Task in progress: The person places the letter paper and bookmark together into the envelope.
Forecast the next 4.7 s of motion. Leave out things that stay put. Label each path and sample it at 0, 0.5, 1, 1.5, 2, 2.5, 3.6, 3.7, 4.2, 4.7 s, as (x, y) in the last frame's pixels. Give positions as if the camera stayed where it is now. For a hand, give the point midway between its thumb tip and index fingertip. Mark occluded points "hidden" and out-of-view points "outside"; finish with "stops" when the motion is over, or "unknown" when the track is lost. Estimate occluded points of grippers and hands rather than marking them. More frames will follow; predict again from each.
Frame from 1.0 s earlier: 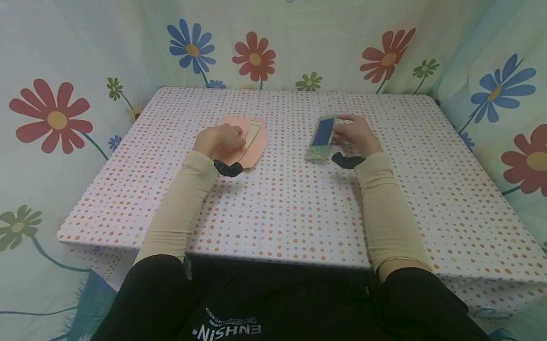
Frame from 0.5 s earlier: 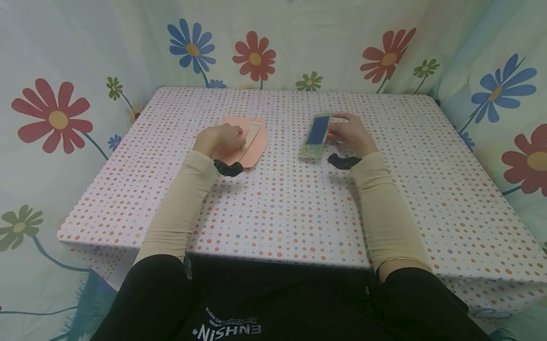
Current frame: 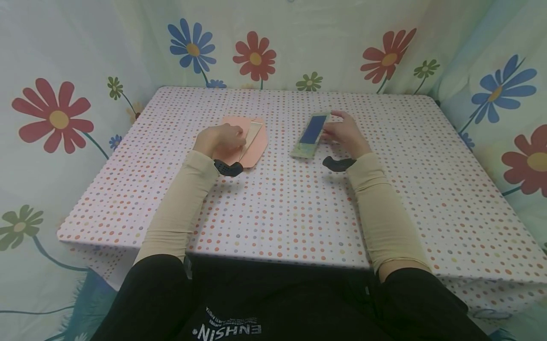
blue and pale green bookmark: (310, 135) (304, 136) (296, 137) (289, 136) (283, 134) (277, 136) (268, 141) (268, 142) (263, 144) (258, 144)
right hand: (340, 119) (335, 119) (327, 120) (322, 120) (316, 119) (311, 119) (301, 126) (301, 126) (295, 129) (288, 131)

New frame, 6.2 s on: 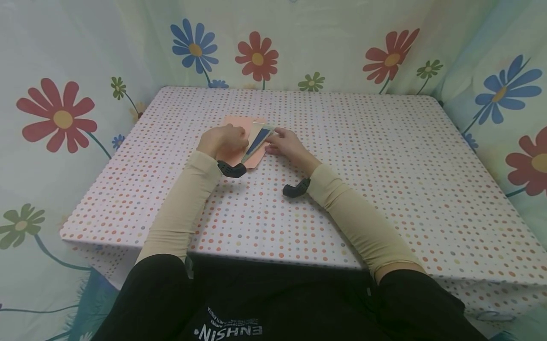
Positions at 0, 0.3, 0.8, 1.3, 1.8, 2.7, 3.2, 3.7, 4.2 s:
right hand: (284, 132) (281, 132) (284, 129) (285, 124) (283, 121) (279, 117) (277, 118) (275, 118) (272, 119)

